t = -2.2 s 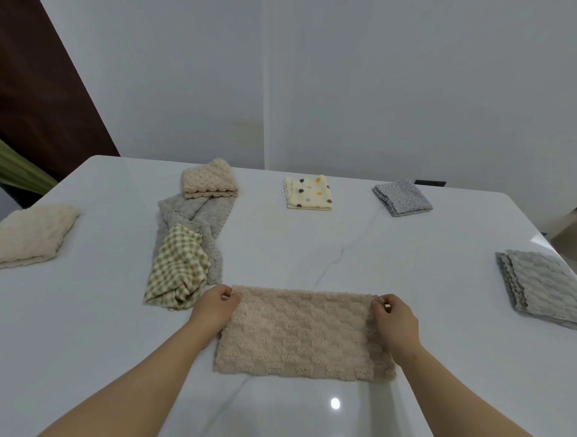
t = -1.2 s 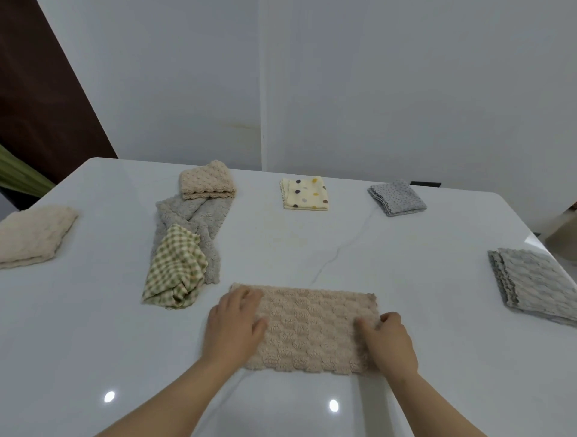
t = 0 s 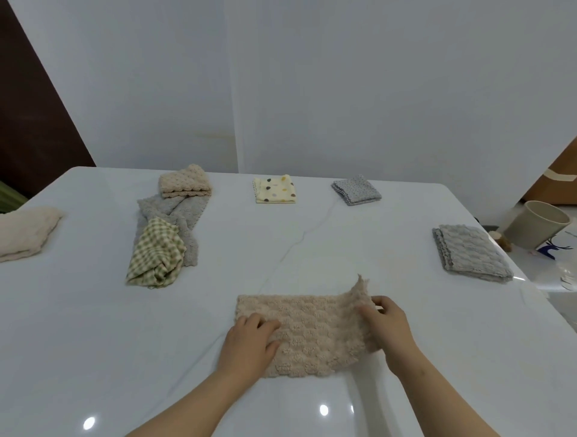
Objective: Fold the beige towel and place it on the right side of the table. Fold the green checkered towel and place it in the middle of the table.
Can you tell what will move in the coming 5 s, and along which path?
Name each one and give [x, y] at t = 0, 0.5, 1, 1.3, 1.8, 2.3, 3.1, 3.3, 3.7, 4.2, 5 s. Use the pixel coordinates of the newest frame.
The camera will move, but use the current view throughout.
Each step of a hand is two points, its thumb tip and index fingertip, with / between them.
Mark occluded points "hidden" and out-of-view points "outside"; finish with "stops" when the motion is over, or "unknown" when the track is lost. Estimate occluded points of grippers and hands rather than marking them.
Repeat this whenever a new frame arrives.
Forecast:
beige textured towel: [308, 333] [276, 335] [270, 332] [271, 333] [273, 337] [272, 336] [286, 334] [307, 324] [366, 322] [394, 337] [414, 332]
left hand: [283, 335]/[285, 316] [235, 317]/[247, 316] [235, 306]/[247, 321] [244, 319]/[244, 319] [266, 331]/[260, 304] [258, 338]/[257, 304] [264, 320]/[254, 319] [278, 313]/[281, 309] [351, 311]/[348, 307] [391, 336]/[382, 326] [289, 292]/[288, 282]
right hand: [358, 303]/[357, 300] [276, 303]/[276, 302] [254, 311]/[251, 317] [276, 311]/[272, 297] [271, 335]/[282, 323] [277, 337]/[285, 300] [297, 332]/[306, 335] [324, 319]/[331, 318] [400, 313]/[405, 311] [436, 335]/[440, 329] [334, 299]/[329, 282]

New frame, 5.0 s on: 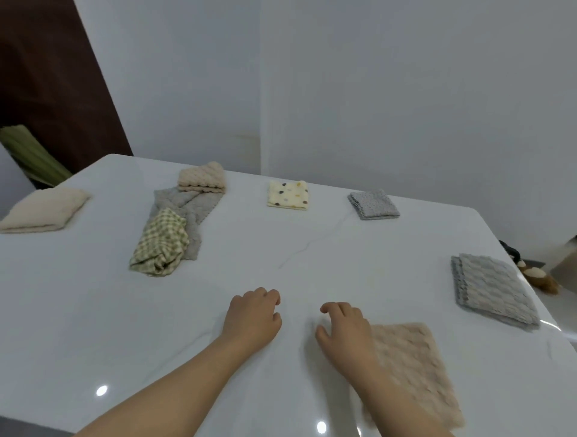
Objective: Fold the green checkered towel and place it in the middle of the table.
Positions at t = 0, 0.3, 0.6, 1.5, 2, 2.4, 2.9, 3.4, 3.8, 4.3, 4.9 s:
green checkered towel: [160, 242] [160, 242] [163, 235] [175, 260] [219, 286] [224, 288] [228, 286] [222, 306] [216, 308] [223, 309] [223, 302]
left hand: [275, 301]/[278, 290] [197, 276]/[202, 268] [157, 255]/[164, 250] [156, 276]/[162, 275] [207, 306]/[212, 306] [218, 310]/[215, 313] [197, 285]/[204, 285] [204, 280]/[207, 282] [211, 287]/[211, 284] [213, 295]/[212, 285] [208, 273]/[205, 272]
right hand: [321, 317]/[320, 298] [237, 296]/[239, 282] [195, 286]/[201, 273] [184, 301]/[180, 292] [215, 315]/[219, 299] [224, 314]/[231, 291] [229, 311]/[223, 314] [228, 294]/[228, 303] [201, 287]/[204, 286] [220, 292]/[215, 293] [227, 282]/[225, 276]

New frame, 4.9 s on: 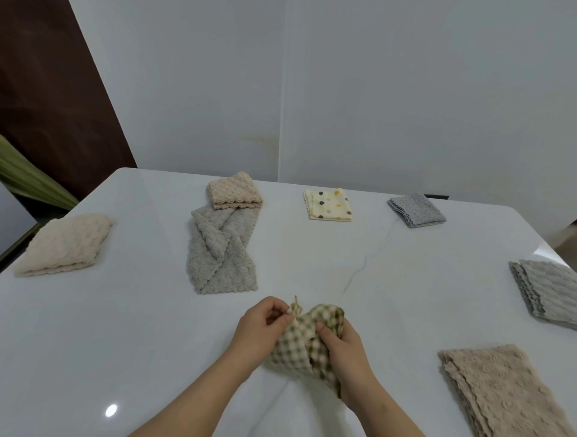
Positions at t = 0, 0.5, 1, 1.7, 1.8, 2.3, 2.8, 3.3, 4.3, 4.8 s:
green checkered towel: [306, 342] [312, 345] [292, 356] [280, 356] [285, 351] [314, 337] [318, 333] [315, 333] [310, 344] [307, 371]
left hand: [291, 314]/[291, 315] [269, 291]/[257, 294] [262, 328]/[246, 303] [233, 310]/[255, 295] [238, 308]/[261, 302] [260, 287]/[282, 288] [304, 296]/[302, 274] [297, 310]/[300, 293] outside/[265, 416] outside
right hand: [315, 324]/[309, 316] [332, 321]/[339, 315] [294, 367]/[289, 337] [302, 320]/[297, 338] [315, 312]/[306, 325] [359, 298]/[348, 303] [337, 304]/[333, 299] [340, 312]/[339, 293] [346, 433]/[344, 421] outside

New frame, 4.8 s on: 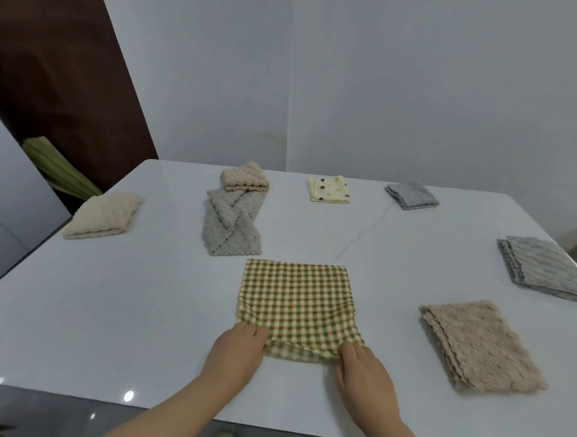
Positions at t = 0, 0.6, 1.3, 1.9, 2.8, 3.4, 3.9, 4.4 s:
green checkered towel: [298, 308] [300, 309] [299, 324] [301, 310] [301, 304] [304, 314] [315, 322] [327, 322]
left hand: [244, 387]/[255, 367] [252, 332]/[261, 328] [247, 323]/[246, 319] [254, 277]/[254, 283] [268, 283]/[273, 276] [292, 322]/[288, 286] [315, 325]/[304, 306] [308, 327]/[312, 312]
right hand: [340, 361]/[341, 369] [356, 376]/[354, 370] [352, 346]/[360, 360] [356, 298]/[351, 302] [345, 293]/[369, 291] [343, 325]/[356, 339] [362, 340]/[374, 346] [374, 325]/[379, 331]

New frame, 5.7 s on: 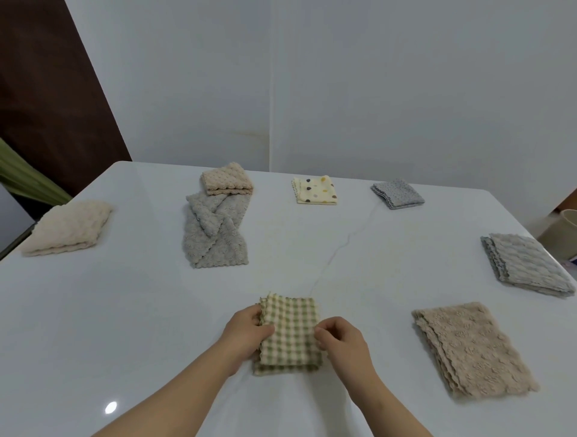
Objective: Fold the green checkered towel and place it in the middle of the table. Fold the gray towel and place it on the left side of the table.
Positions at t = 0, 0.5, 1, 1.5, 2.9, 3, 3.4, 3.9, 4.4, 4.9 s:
green checkered towel: [288, 333] [285, 338] [301, 340] [321, 332] [327, 329] stops
gray fluffy towel: [216, 229] [216, 229] [216, 229] [216, 229] [216, 229] [215, 228] [218, 234] [208, 270] [206, 300] [208, 307]
beige scalloped-edge towel: [226, 179] [226, 179] [226, 179] [226, 179] [226, 179] [226, 179] [222, 179] [213, 201] [205, 221] [203, 223]
left hand: [273, 325]/[277, 312] [276, 331]/[269, 298] [279, 334]/[288, 312] [294, 327]/[301, 313] [219, 270]/[225, 258] [209, 261]/[216, 251] [192, 261]/[204, 253] [185, 294]/[184, 265] [179, 321]/[171, 320] [179, 320]/[192, 301]
right hand: [316, 330]/[313, 333] [306, 330]/[315, 313] [326, 346]/[326, 347] [351, 352]/[354, 334] [252, 296]/[248, 283] [242, 291]/[240, 276] [230, 287]/[231, 274] [227, 314]/[228, 295] [209, 353]/[211, 340] [204, 360]/[207, 360]

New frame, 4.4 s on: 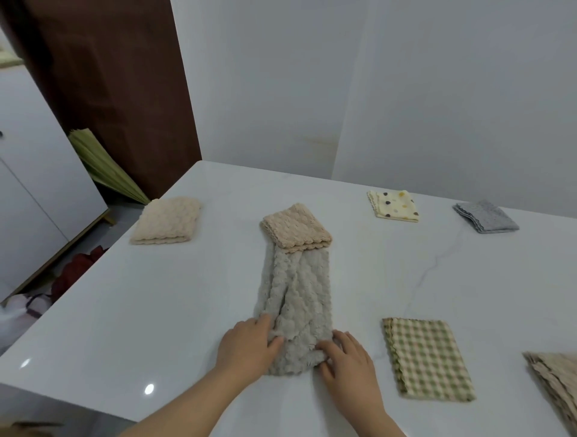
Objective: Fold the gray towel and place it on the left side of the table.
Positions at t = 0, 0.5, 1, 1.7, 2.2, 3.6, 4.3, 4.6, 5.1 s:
gray fluffy towel: [298, 308] [299, 316] [282, 310] [287, 347] [277, 340] [281, 326] [277, 327] [277, 322] [275, 343]
left hand: [285, 328]/[273, 325] [279, 326]/[289, 308] [236, 301]/[237, 275] [265, 305]/[279, 287] [240, 303]/[241, 279] [245, 329]/[246, 311] [216, 345]/[216, 340] [223, 311]/[228, 309] [218, 328]/[222, 331]
right hand: [316, 365]/[309, 351] [314, 373]/[310, 373] [296, 338]/[301, 335] [296, 325]/[297, 306] [301, 345]/[304, 346] [297, 343]/[304, 354] [307, 387]/[312, 370] [318, 341]/[323, 341] [316, 362]/[324, 363]

